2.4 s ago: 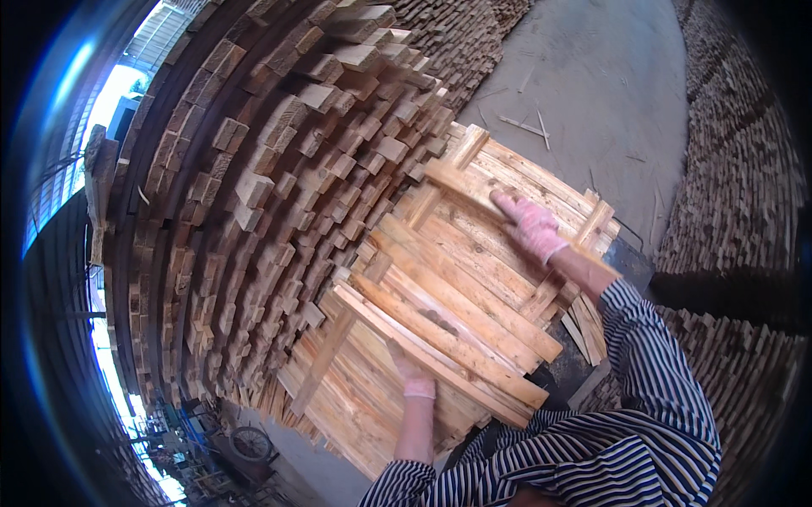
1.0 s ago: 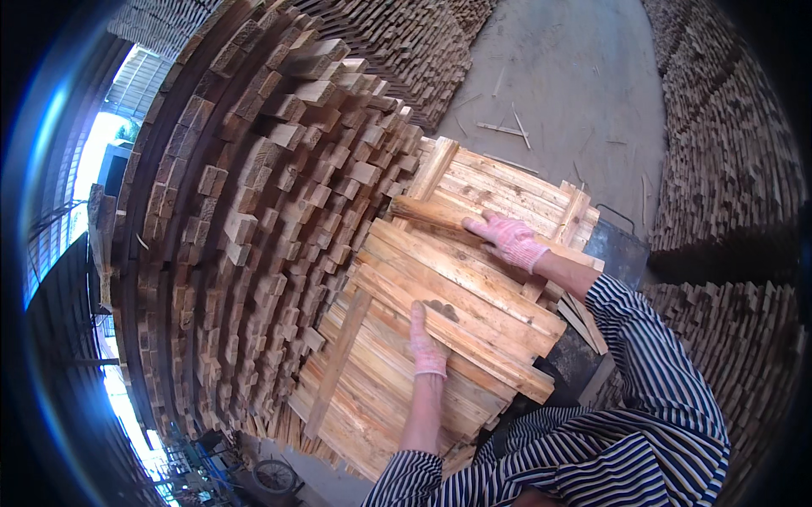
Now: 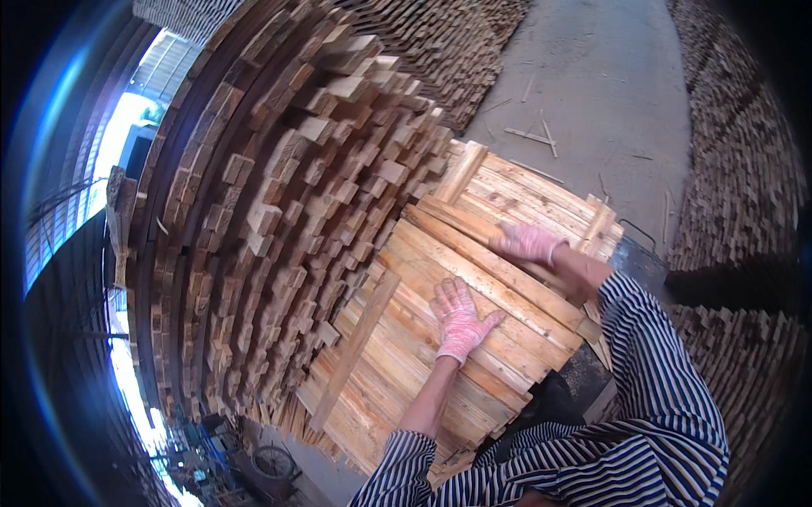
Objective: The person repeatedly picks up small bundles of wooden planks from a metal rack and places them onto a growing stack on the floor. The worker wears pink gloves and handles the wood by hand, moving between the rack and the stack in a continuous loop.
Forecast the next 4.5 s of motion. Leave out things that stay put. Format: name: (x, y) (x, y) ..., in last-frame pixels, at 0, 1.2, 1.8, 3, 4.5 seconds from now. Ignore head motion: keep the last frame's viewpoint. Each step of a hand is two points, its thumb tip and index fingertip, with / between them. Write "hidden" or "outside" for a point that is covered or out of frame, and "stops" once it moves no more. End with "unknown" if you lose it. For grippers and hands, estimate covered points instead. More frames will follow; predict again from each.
bundle of wooden planks: hidden hidden hidden (381, 436) (377, 474)
left hand: (501, 313)/(453, 279) outside outside (383, 446)/(397, 439) (376, 481)/(385, 467)
right hand: (491, 243)/(500, 227) (376, 417)/(359, 396) (381, 417)/(364, 393) (379, 405)/(393, 400) (373, 482)/(375, 463)

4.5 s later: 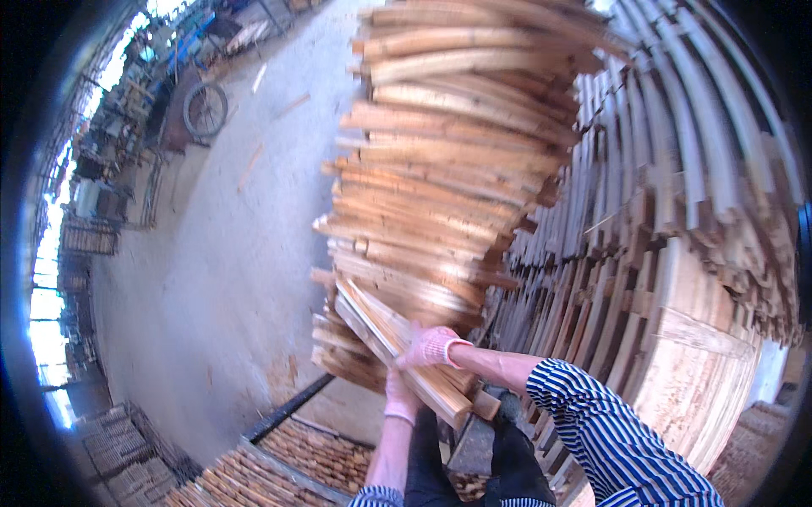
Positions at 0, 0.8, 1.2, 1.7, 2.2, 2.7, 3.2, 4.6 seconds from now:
bundle of wooden planks: (403, 349) (713, 387) hidden (749, 420) (711, 437) (694, 423) (709, 428) (733, 419)
left hand: (388, 355)/(417, 347) (641, 478)/(629, 400) unknown
right hand: (399, 365)/(419, 331) outside/(744, 385) unknown

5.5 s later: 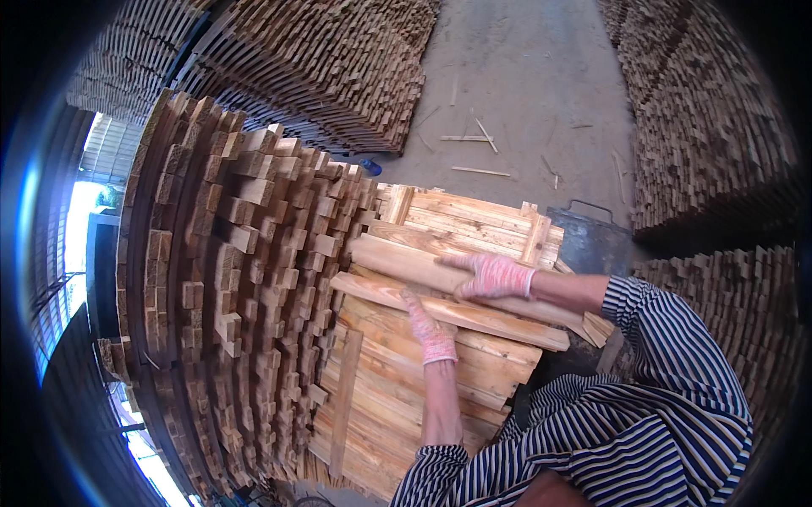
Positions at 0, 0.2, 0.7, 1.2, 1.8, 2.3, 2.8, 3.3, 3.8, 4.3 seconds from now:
bundle of wooden planks: (447, 312) (451, 324) (430, 281) (467, 228) hidden hidden hidden hidden hidden hidden
wooden plank: (463, 279) (476, 212) (460, 233) hidden hidden hidden hidden hidden hidden hidden
bundle of wooden planks: hidden hidden hidden hidden hidden hidden (452, 506) (452, 506) (472, 477) (473, 464)
left hand: (402, 294)/(418, 282) (396, 308)/(418, 295) (425, 271)/(405, 272) (483, 292)/(429, 261) (415, 306)/(384, 301) outside outside outside (487, 456)/(499, 453) (474, 456)/(481, 453)
right hand: (458, 296)/(439, 256) (465, 232)/(452, 211) (441, 291)/(426, 265) (466, 228)/(452, 218) (422, 311)/(408, 285) outside outside (467, 471)/(464, 463) (475, 447)/(471, 438) (489, 442)/(487, 434)

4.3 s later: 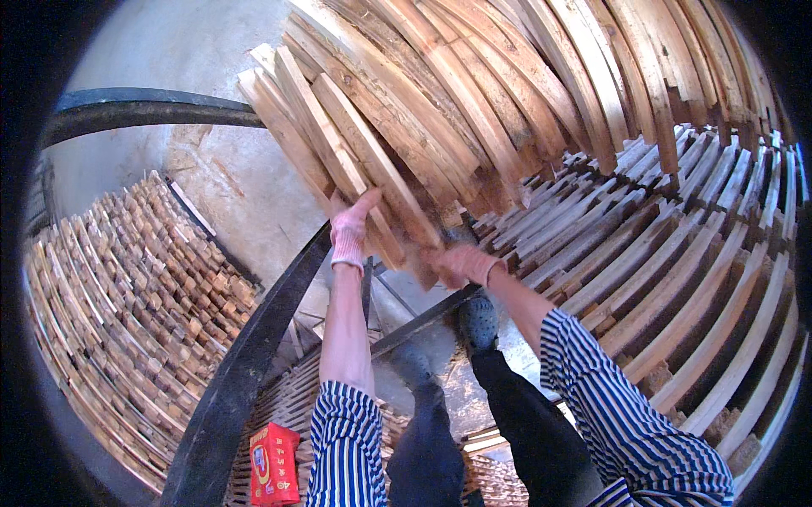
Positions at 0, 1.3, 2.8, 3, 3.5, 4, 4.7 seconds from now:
bundle of wooden planks: (343, 165) (383, 331) hidden hidden hidden hidden (670, 468)
left hand: (377, 193)/(361, 193) (407, 438)/(443, 357) unknown
right hand: (421, 270)/(425, 253) (410, 405)/(460, 282) unknown

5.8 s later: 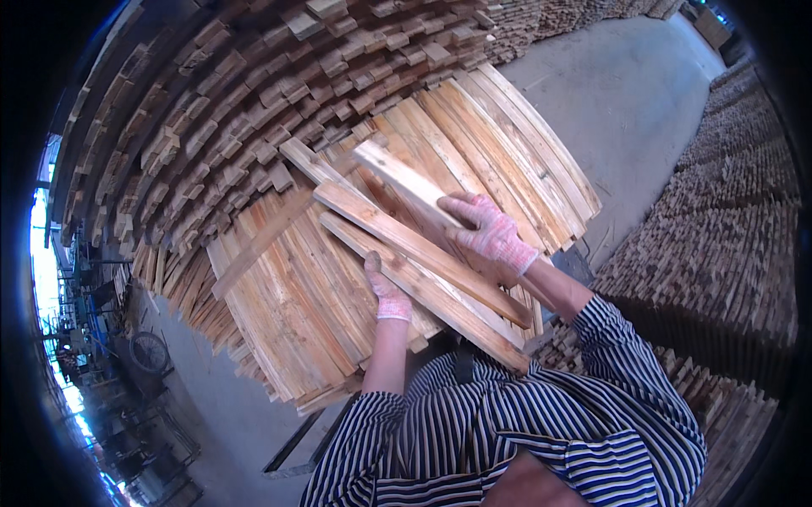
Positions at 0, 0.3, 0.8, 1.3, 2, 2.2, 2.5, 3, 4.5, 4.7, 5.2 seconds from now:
bundle of wooden planks: (425, 273) (424, 247) (476, 242) (460, 237) (458, 228) (453, 232) (449, 225) (455, 219) (353, 165) (312, 140) (351, 160)
pale wooden plank: (438, 203) (425, 217) (544, 141) (548, 121) (559, 132) stops
long wooden slat: hidden hidden (462, 212) (454, 220) (458, 218) (451, 225) (451, 223) (449, 199) (378, 123) (340, 83) (351, 98)
left hand: (371, 251)/(381, 234) (393, 243)/(409, 220) (428, 214)/(444, 205) (420, 220)/(443, 206) (425, 209)/(449, 204) (422, 208)/(446, 205) (425, 203)/(446, 201) (419, 211)/(426, 213) (312, 167)/(341, 139) (252, 185)/(298, 123) (398, 221)/(359, 167)
right hand: (450, 237)/(443, 205) (436, 261)/(431, 217) (541, 175)/(533, 142) (535, 120)/(526, 108) (573, 82)/(582, 79) (603, 126)/(614, 113) (606, 196)/(614, 188) (485, 221)/(483, 200) (453, 279)/(449, 182) (410, 253)/(417, 152) (405, 256)/(407, 155)

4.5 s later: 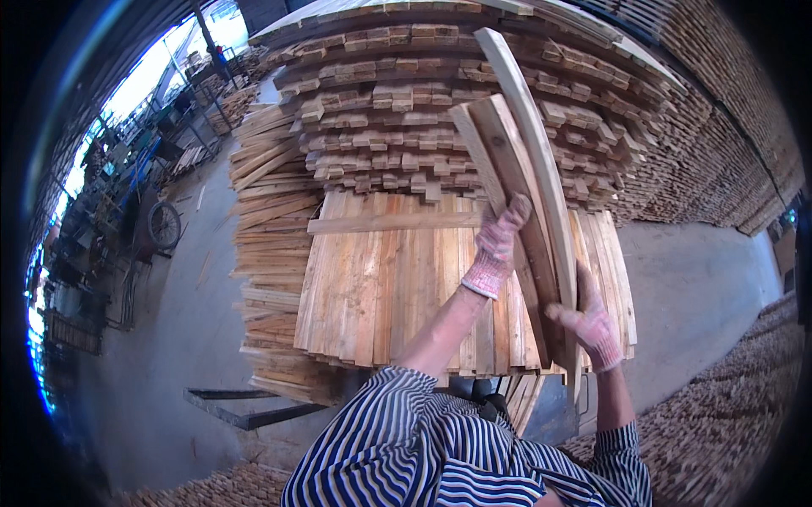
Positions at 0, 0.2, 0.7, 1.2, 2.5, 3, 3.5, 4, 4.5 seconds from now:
bundle of wooden planks: (523, 215) (527, 183) (541, 209) (501, 272) (611, 283) (617, 300) (621, 289) (619, 282) (623, 275)
long wooden slat: (553, 203) (563, 167) (564, 179) (566, 406) (588, 391) (583, 396) (611, 394) (625, 347) (641, 376)
left hand: (486, 200)/(515, 197) (468, 175)/(520, 168) (540, 259)/(537, 217) (482, 287)/(488, 256) (617, 279)/(613, 272) (625, 282)/(617, 278) (625, 282)/(618, 279) (621, 284)/(617, 281) (625, 283)/(626, 274)
right hand: (550, 313)/(570, 260) (539, 280)/(569, 230) (537, 279)/(563, 229) (568, 393)/(560, 396) (578, 381)/(565, 385) (574, 382)/(562, 380) (599, 384)/(594, 388) (622, 355)/(620, 359) (642, 369)/(636, 373)

